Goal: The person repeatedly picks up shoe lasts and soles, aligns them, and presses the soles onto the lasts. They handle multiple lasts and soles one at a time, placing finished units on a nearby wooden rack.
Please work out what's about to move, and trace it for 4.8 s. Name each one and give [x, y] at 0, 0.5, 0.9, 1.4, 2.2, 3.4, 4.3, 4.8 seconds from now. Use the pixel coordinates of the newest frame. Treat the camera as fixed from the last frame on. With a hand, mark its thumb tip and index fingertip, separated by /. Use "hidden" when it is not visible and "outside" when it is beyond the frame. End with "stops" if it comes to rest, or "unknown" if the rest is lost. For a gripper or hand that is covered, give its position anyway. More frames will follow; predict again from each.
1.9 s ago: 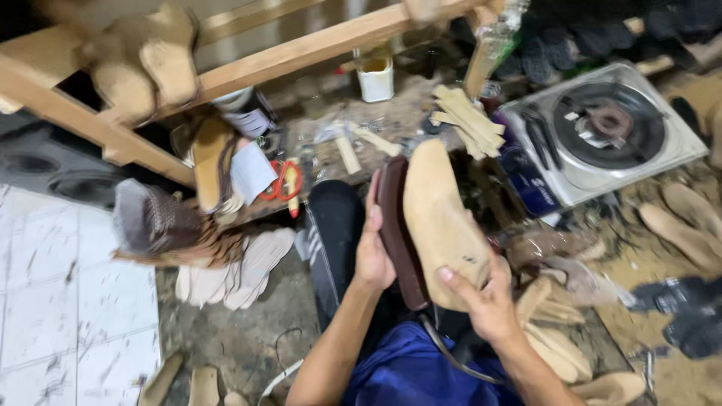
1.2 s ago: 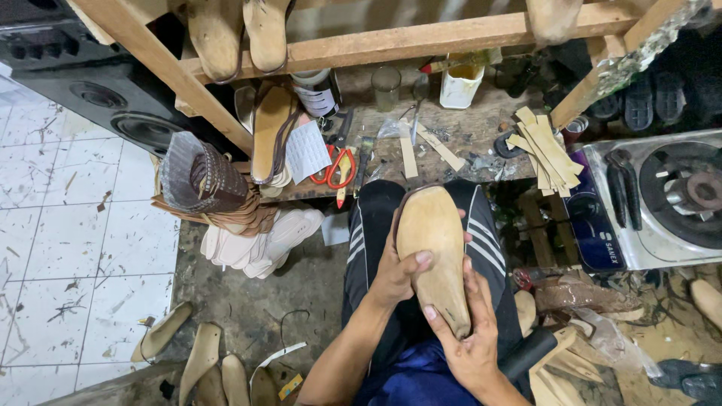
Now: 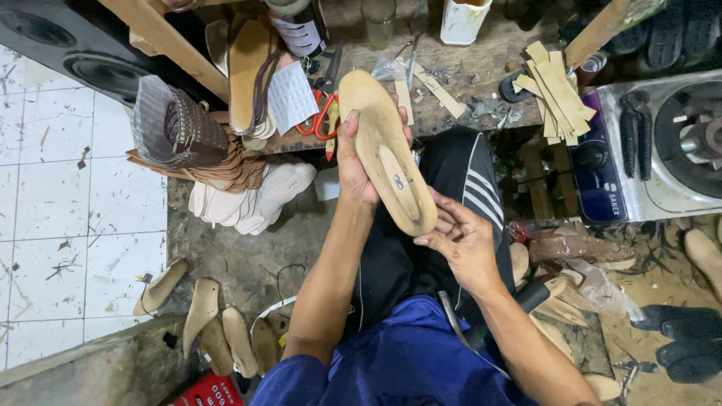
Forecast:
wooden shoe last: [385, 153] [411, 183] [417, 179] [450, 147] [435, 144] [442, 144] stops
brown and tan insole: hidden [376, 125] [385, 119] [450, 134] [435, 135] [442, 137] stops
left hand: [350, 114]/[388, 96] [359, 140]/[416, 121] [366, 146]/[422, 116] [453, 161]/[488, 113] [399, 166]/[383, 125] [402, 169]/[391, 128] stops
right hand: [422, 235]/[429, 192] [440, 262]/[435, 216] [449, 260]/[438, 214] [496, 198]/[528, 164] [472, 175]/[417, 144] [467, 39]/[475, 36] [396, 131]/[399, 125] [394, 133]/[397, 124]

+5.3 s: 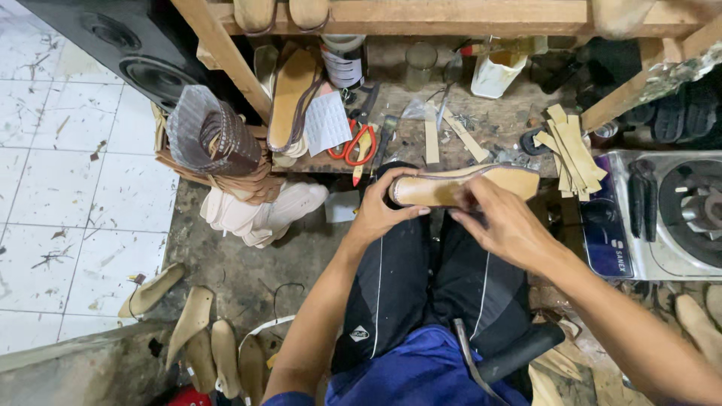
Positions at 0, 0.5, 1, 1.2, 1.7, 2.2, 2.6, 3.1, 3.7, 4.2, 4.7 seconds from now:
wooden shoe last: [463, 195] [469, 201] [465, 199] [466, 199] [466, 197] [461, 196] [518, 242] [473, 258] [444, 139] outside outside
brown and tan insole: [463, 186] [469, 193] [462, 192] [466, 192] [465, 189] [465, 189] [481, 212] [440, 195] [410, 141] [364, 18] [363, 16]
black-handled cobbler's hammer: [514, 353] [488, 251] [481, 192] [466, 183] [465, 183] [504, 340] [555, 363] stops
left hand: [425, 213]/[417, 173] [427, 215]/[420, 175] [425, 215]/[414, 176] [425, 215]/[414, 177] [423, 213]/[413, 174] [450, 202]/[489, 172] [531, 263]/[521, 181] [475, 253]/[495, 189] [475, 214]/[408, 142] outside [416, 155]/[392, 106]
right hand: [459, 225]/[465, 204] [485, 283]/[491, 264] [467, 209]/[474, 211] [459, 211]/[467, 209] [457, 204]/[466, 203] [511, 317]/[509, 321] [472, 313]/[496, 278] [452, 313]/[509, 300] [433, 254]/[501, 200] [459, 272]/[468, 241] [496, 235]/[496, 209]

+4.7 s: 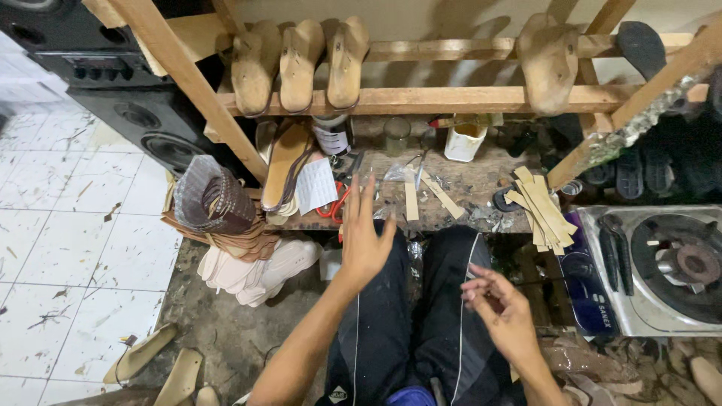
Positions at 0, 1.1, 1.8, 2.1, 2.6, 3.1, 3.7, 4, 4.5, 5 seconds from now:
black-handled cobbler's hammer: [440, 392] [440, 392] outside outside outside outside stops
wooden shoe last: hidden hidden outside outside outside outside outside outside outside [493, 284]
left hand: [391, 218]/[368, 176] [392, 300]/[378, 259] outside outside outside/[493, 387] [433, 311]/[437, 281] [359, 235]/[357, 214] [373, 245]/[371, 222] [398, 253]/[394, 228] [299, 176]/[279, 160]
right hand: [472, 294]/[471, 267] [546, 255]/[550, 253] outside outside outside outside outside outside outside [494, 308]/[488, 281]

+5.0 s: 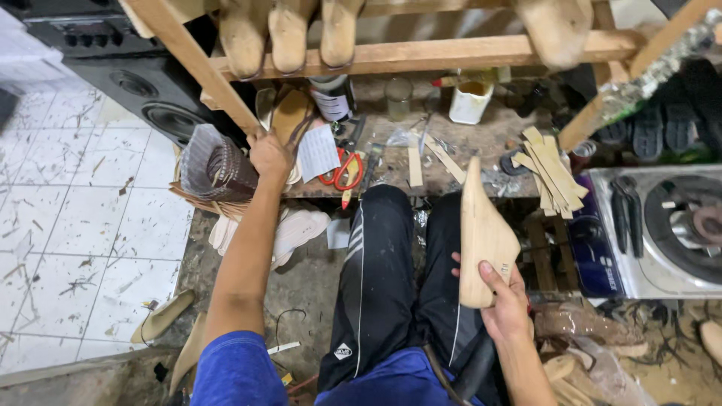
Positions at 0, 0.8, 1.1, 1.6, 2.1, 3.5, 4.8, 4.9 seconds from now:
wooden shoe last: [485, 239] [465, 230] [413, 236] [396, 247] [378, 202] [456, 223] [430, 231] [432, 229]
brown and tan insole: [288, 122] [331, 226] [374, 235] [368, 203] hidden [452, 210] [432, 226] [435, 227]
left hand: [293, 139]/[273, 123] [295, 215]/[331, 187] [341, 215]/[373, 190] [394, 252]/[415, 210] [350, 165]/[400, 165] [467, 244]/[479, 192] [398, 242]/[390, 212] [399, 245]/[390, 212]
right hand: [486, 262]/[483, 238] [466, 258]/[471, 234] [423, 290]/[444, 255] [406, 305]/[429, 269] [424, 280]/[427, 238] [527, 262]/[546, 237] [475, 230]/[459, 210] [477, 168]/[470, 160]

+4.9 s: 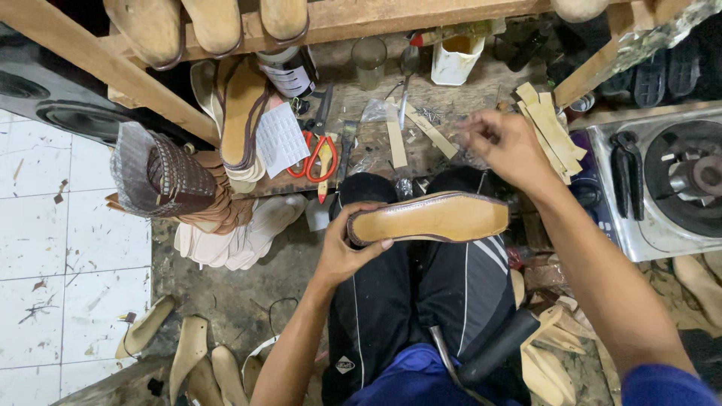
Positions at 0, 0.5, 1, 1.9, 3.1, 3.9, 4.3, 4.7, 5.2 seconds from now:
brown and tan insole: [429, 218] [429, 215] [414, 209] [428, 209] [435, 214] stops
right hand: [469, 142]/[460, 132] [441, 119]/[443, 116] [435, 215]/[428, 204] [389, 209]/[388, 201] [382, 217]/[381, 209] [396, 217]/[386, 209] [389, 239]/[375, 224] [389, 214]/[389, 205] [385, 215]/[384, 207]

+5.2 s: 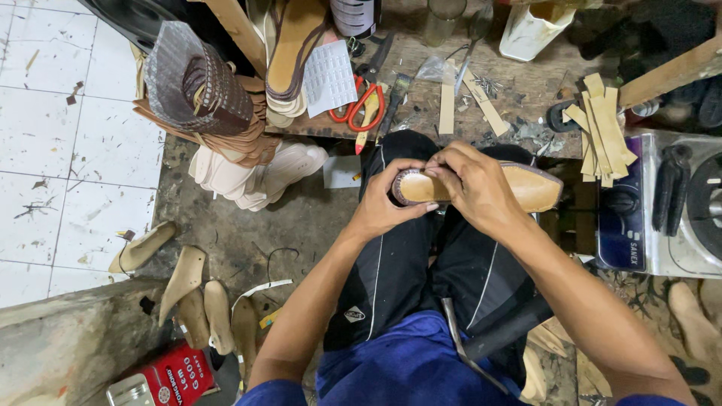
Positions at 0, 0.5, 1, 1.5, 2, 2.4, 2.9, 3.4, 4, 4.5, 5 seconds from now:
black-handled cobbler's hammer: [507, 328] [507, 328] [498, 345] [509, 215] [477, 208] [480, 208] [500, 274] [500, 329] stops
wooden shoe last: [477, 195] [477, 192] [477, 196] [474, 196] [477, 193] [477, 193] [475, 191] [528, 229] [479, 239] [507, 173] outside
brown and tan insole: [477, 186] [480, 182] [478, 184] [473, 184] [482, 183] [481, 183] [477, 178] [507, 192] [446, 171] [466, 123] outside
left hand: [432, 208]/[422, 166] [431, 203]/[420, 160] [433, 203]/[425, 161] [428, 204]/[421, 161] [429, 203]/[421, 160] [427, 201]/[419, 160] [425, 200]/[428, 151] [546, 262]/[554, 167] [501, 241]/[507, 169] [324, 216]/[292, 194] [295, 287]/[291, 295]
right hand: [434, 173]/[436, 165] [426, 184]/[424, 162] [522, 348]/[500, 318] [482, 230]/[490, 217] [467, 225]/[477, 202] [467, 222]/[477, 191] [491, 291]/[491, 270] [494, 301]/[531, 265] [452, 300]/[507, 271] [489, 250]/[516, 206] outside

